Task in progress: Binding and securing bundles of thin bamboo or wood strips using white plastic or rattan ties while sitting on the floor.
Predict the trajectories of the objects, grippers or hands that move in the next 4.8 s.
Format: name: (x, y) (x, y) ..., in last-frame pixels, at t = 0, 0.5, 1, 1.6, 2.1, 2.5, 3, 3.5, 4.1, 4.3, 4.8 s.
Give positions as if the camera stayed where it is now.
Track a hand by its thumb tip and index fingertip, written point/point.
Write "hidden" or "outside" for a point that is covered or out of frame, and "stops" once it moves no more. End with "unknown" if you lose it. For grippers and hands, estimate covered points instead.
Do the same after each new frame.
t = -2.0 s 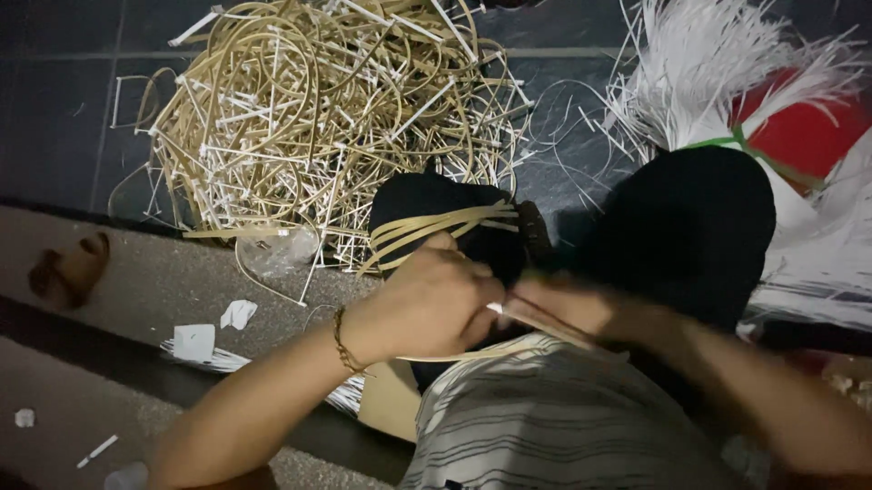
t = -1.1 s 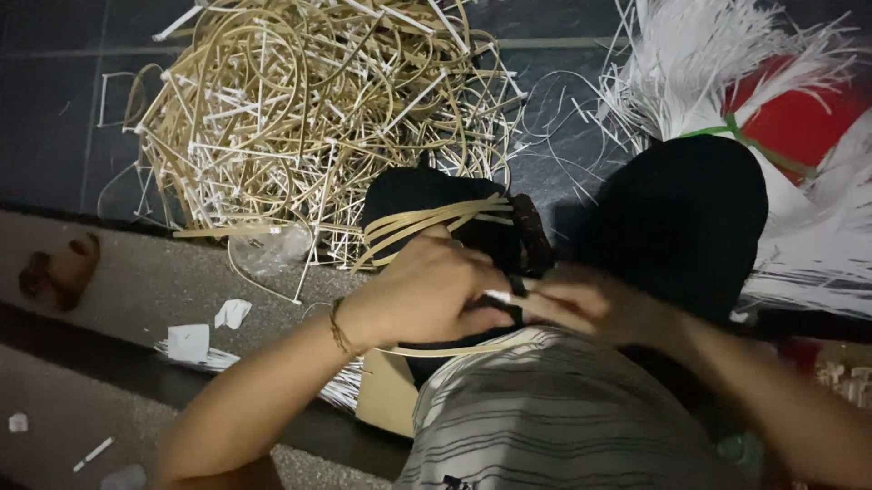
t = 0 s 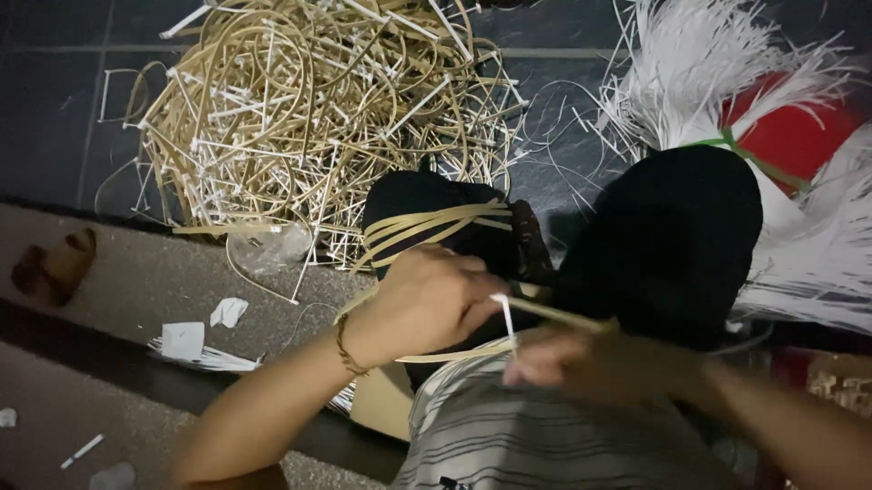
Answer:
bent tan bamboo strip with white-wrapped section: (496, 298) (500, 309) (494, 315) (499, 332) (497, 346) (491, 306) (496, 314) (497, 312) (489, 288) (489, 312) (485, 296)
white plastic tie: (510, 325) (510, 322) (516, 288) (512, 335) (517, 339) (505, 310) (519, 290) (518, 285) (511, 315) (515, 289) (518, 282)
left hand: (499, 307)/(485, 302) (499, 313)/(487, 307) (496, 318)/(489, 312) (506, 354)/(500, 333) (502, 356)/(493, 344) (499, 316)/(500, 308) (502, 322)/(499, 313) (501, 320)/(490, 315) (498, 301)/(497, 293) (501, 323)/(499, 316) (495, 310)/(486, 304)
right hand: (533, 361)/(517, 365) (529, 331)/(527, 332) (536, 301)/(519, 293) (533, 311)/(528, 332) (525, 324)/(544, 345) (539, 333)/(523, 335) (536, 312)/(526, 309) (547, 300)/(536, 295) (539, 349)/(535, 358) (530, 282)/(531, 295) (540, 308)/(530, 300)

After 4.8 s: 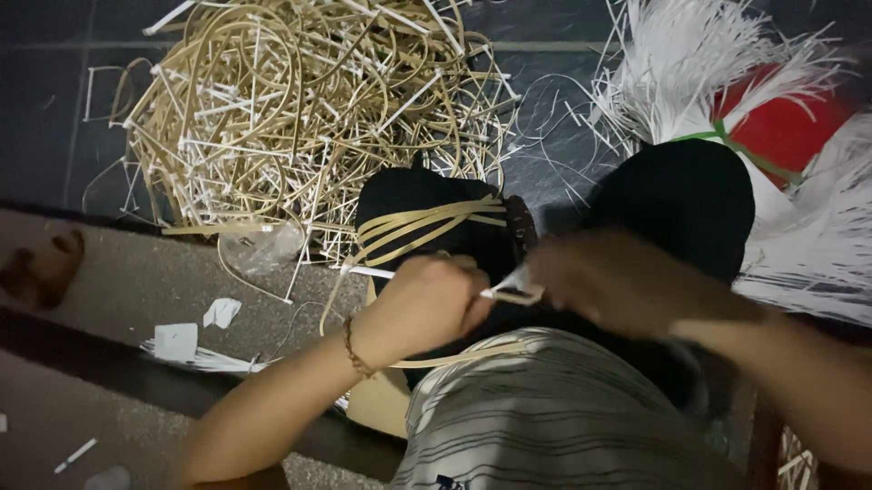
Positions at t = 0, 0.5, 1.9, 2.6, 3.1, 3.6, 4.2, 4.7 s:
bent tan bamboo strip with white-wrapped section: (480, 293) (481, 288) (473, 331) (460, 296) (447, 277) (344, 275) (398, 346) (402, 352)
white plastic tie: (512, 279) (504, 314) (517, 344) (509, 322) (506, 295) (375, 173) (398, 234) (408, 239)
left hand: (490, 307)/(480, 301) (491, 301)/(481, 297) (505, 359)/(502, 340) (498, 318)/(498, 308) (501, 303)/(503, 294) (395, 195)/(396, 189) (443, 263)/(449, 247) (462, 272)/(461, 257)
right hand: (534, 304)/(523, 297) (563, 326)/(556, 329) (524, 320)/(533, 342) (531, 351)/(529, 356) (539, 306)/(533, 309) (518, 300)/(508, 285) (477, 275)/(459, 257) (471, 277)/(459, 277)

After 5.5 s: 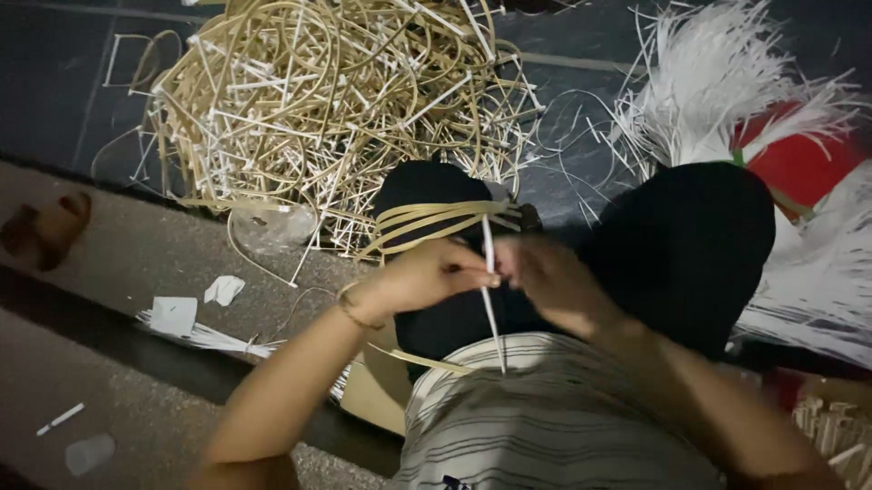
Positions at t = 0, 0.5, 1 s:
bent tan bamboo strip with white-wrapped section: (422, 306) (396, 291) (397, 283)
white plastic tie: (488, 245) (476, 207) (465, 340)
right hand: (501, 273)/(494, 277) (485, 274)/(491, 274) (521, 317)/(503, 301)

